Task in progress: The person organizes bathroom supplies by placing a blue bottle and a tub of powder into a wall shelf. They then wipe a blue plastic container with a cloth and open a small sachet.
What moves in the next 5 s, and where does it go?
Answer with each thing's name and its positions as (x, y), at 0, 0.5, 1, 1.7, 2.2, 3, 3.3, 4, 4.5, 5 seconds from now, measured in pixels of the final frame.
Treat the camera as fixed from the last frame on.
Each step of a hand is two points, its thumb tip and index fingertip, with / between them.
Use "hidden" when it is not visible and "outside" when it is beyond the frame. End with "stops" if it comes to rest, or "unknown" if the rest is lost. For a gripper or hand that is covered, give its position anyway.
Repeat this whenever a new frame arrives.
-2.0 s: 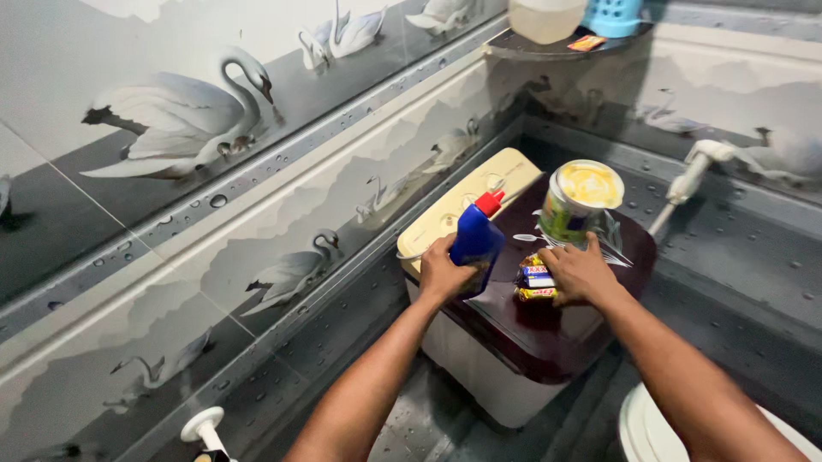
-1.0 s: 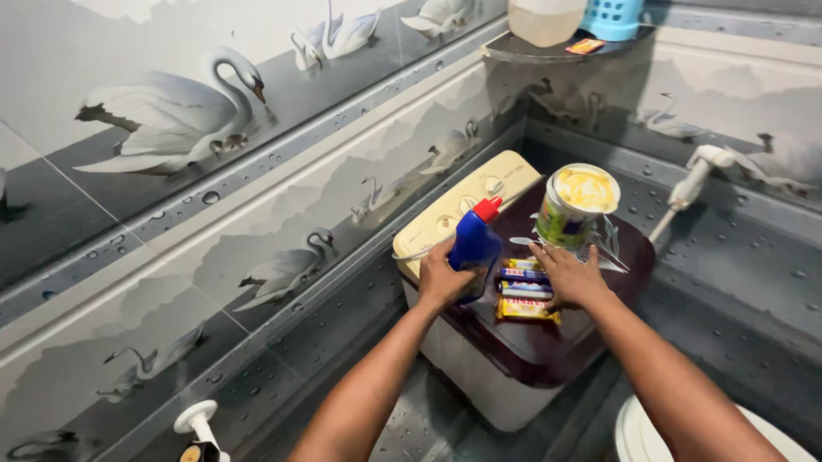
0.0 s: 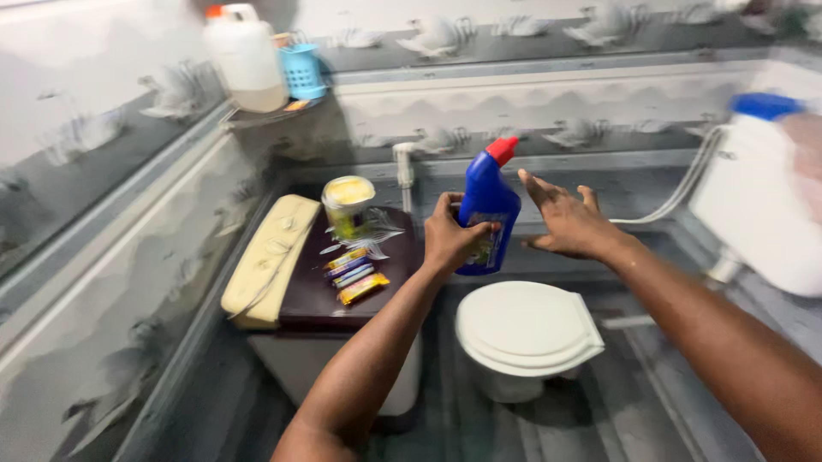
blue bottle with red cap: (487, 212) outside hidden hidden hidden hidden hidden hidden hidden hidden
left hand: (496, 224)/(464, 199) outside unknown
right hand: (525, 247)/(526, 171) outside unknown

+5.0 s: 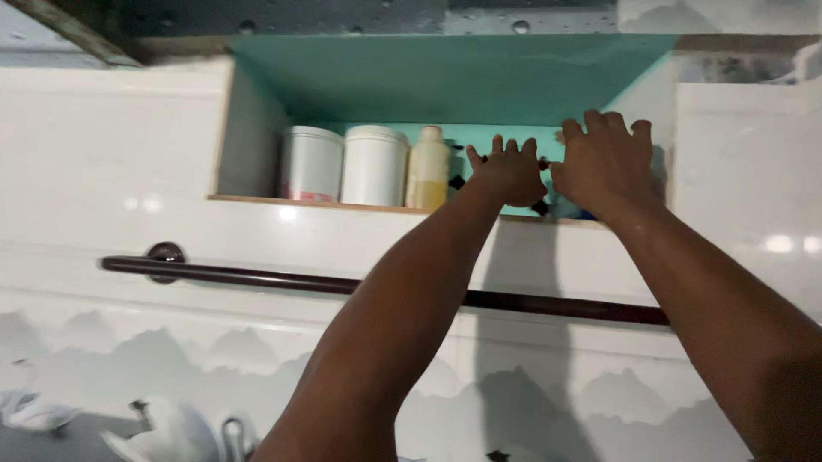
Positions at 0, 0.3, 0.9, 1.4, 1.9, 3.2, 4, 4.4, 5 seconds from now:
left hand: (539, 192)/(529, 145) (444, 175)/(431, 128) outside unknown
right hand: (558, 174)/(570, 136) (456, 165)/(468, 85) (4, 168)/(15, 40) unknown

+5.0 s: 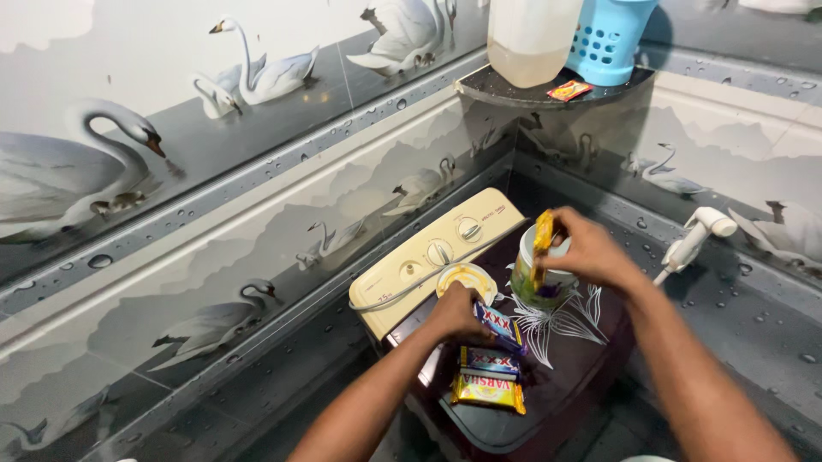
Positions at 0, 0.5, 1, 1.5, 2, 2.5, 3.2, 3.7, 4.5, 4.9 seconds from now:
yellow wrapped soap bar: (489, 393) (489, 393) (489, 393) (489, 393) (489, 393) (489, 393) (489, 393) (503, 382) (496, 219) (516, 199)
blue wrapped soap bar: (489, 364) (489, 364) (489, 364) (489, 364) (489, 364) (489, 364) (502, 355) (547, 253) (551, 243) (543, 259)
blue wrapped soap bar: (498, 325) (501, 267) (520, 233) (532, 225) (527, 235) (519, 248) (535, 247) stops
yellow wrapped soap bar: (542, 248) (535, 252) (525, 245) stops
left hand: (489, 338)/(475, 305) (495, 282)/(483, 242) (519, 243)/(510, 205) (541, 229)/(522, 196) (514, 202)/(497, 194) (483, 229)/(470, 225) (464, 319)/(466, 303) (508, 393)/(506, 370) (507, 231)/(485, 208) (526, 216)/(507, 197)
right hand: (539, 263)/(548, 219) (537, 276)/(541, 251) (548, 238)/(531, 201) (537, 237)/(530, 196) (525, 258)/(528, 216) (531, 253)/(532, 227) (499, 361)/(491, 327) (542, 246)/(566, 216) (551, 268)/(555, 230) (535, 233)/(527, 183)

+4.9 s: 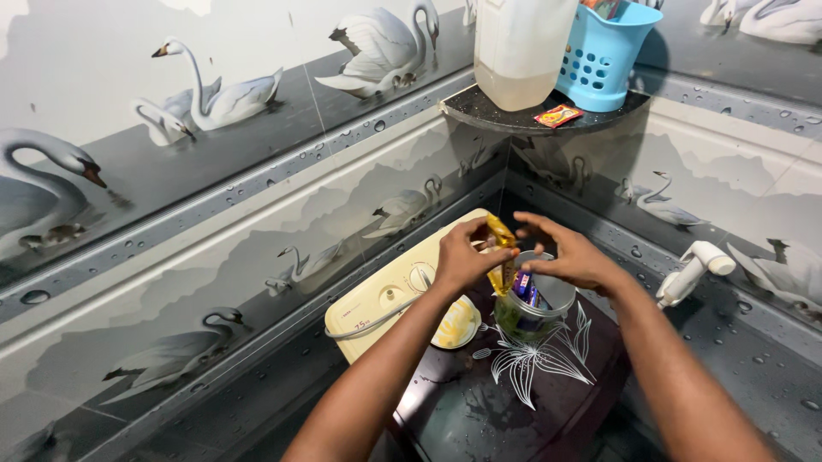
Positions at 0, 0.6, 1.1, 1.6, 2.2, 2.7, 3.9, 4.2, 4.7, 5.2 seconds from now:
yellow wrapped soap bar: (498, 253) (584, 242) (587, 249) (548, 273) (536, 289) hidden (548, 302) (546, 306) (560, 308) (560, 308)
left hand: (515, 251)/(496, 228) (530, 294)/(535, 275) (524, 301)/(528, 286) (510, 295)/(518, 273) (502, 261)/(504, 256) (506, 277)/(507, 258) (512, 266)/(513, 258) (509, 261)/(512, 259) (452, 261)/(446, 257) (403, 310)/(390, 285)
right hand: (526, 268)/(517, 215) (561, 255)/(589, 203) (561, 266)/(585, 213) (529, 298)/(535, 248) (534, 285)/(507, 270) (523, 291)/(510, 285) (548, 300)/(514, 274) (541, 291)/(538, 290) (481, 268)/(483, 258) (436, 358)/(440, 347)

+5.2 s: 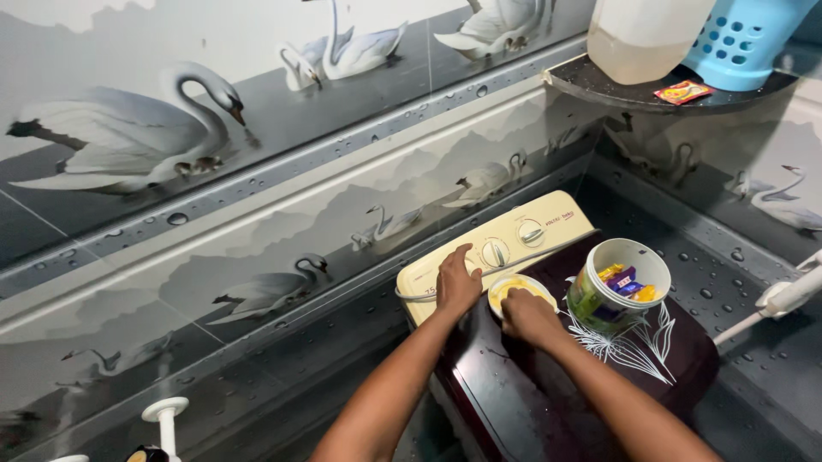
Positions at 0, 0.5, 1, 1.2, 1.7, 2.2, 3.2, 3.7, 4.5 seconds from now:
green-labelled plastic tub: (614, 290) (614, 290) (614, 290) (614, 290) (598, 288) (592, 277) (601, 284) stops
round white tub lid: (521, 298) (509, 313) (585, 248) (633, 243) (597, 264) (591, 258) (608, 261) (609, 266) (602, 263)
left hand: (478, 270)/(468, 245) (466, 268)/(454, 251) (566, 244)/(558, 244) (615, 235)/(611, 237) (602, 323)/(574, 244) (601, 307)/(577, 248) (615, 303)/(579, 241) (610, 309)/(581, 249) (600, 306)/(574, 243)
right hand: (504, 322)/(508, 312) (528, 285)/(533, 284) (569, 293)/(584, 215) (618, 287)/(624, 205) (592, 293)/(580, 237) (583, 281)/(562, 238) (578, 278)/(575, 238) (586, 289)/(579, 245) (576, 292)/(561, 252)

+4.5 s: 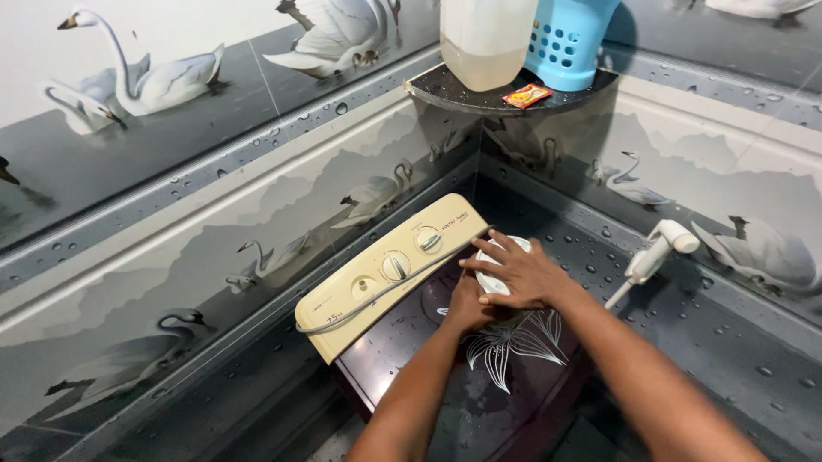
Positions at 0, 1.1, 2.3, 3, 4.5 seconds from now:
green-labelled plastic tub: (503, 290) (588, 352) hidden hidden hidden
round white tub lid: (505, 266) (594, 287) hidden hidden hidden
left hand: (510, 308)/(478, 248) (593, 352)/(553, 270) unknown
right hand: (481, 302)/(464, 261) (621, 333)/(674, 265) unknown

